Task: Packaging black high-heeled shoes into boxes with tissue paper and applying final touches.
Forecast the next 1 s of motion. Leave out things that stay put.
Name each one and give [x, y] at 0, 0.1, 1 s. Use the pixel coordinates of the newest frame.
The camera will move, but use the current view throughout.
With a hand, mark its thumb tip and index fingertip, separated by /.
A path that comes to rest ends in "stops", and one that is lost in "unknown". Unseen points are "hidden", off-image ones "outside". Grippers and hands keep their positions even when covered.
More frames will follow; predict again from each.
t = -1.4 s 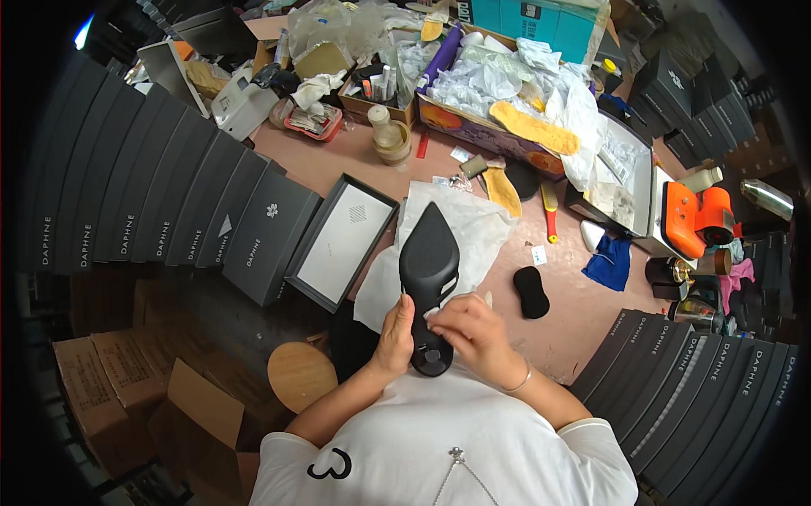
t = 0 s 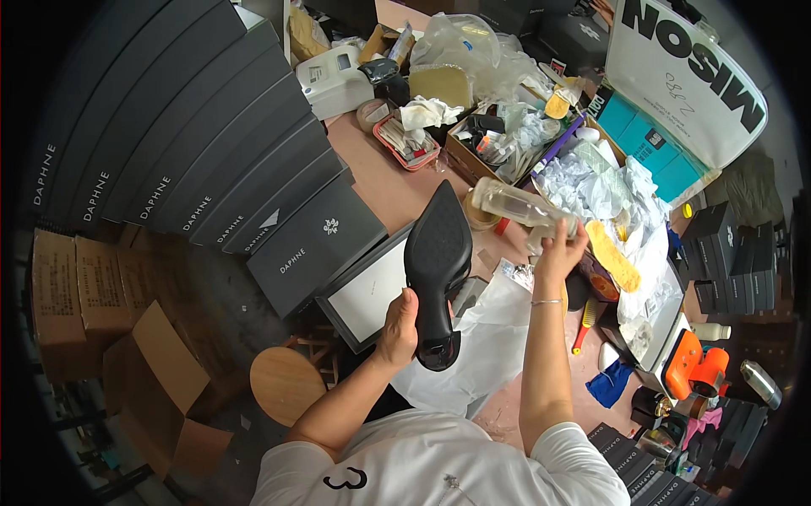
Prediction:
black high-heeled shoe: [437, 271] [436, 279] [450, 390]
clear plastic bottle: [517, 205] [503, 205] [501, 233]
small white wiping cloth: [541, 235] [540, 204] [451, 411]
left hand: [402, 285]/[447, 308] [401, 295]/[446, 316] [425, 396]/[449, 403]
right hand: [558, 218]/[570, 214] [526, 206]/[545, 195] [451, 426]/[451, 423]

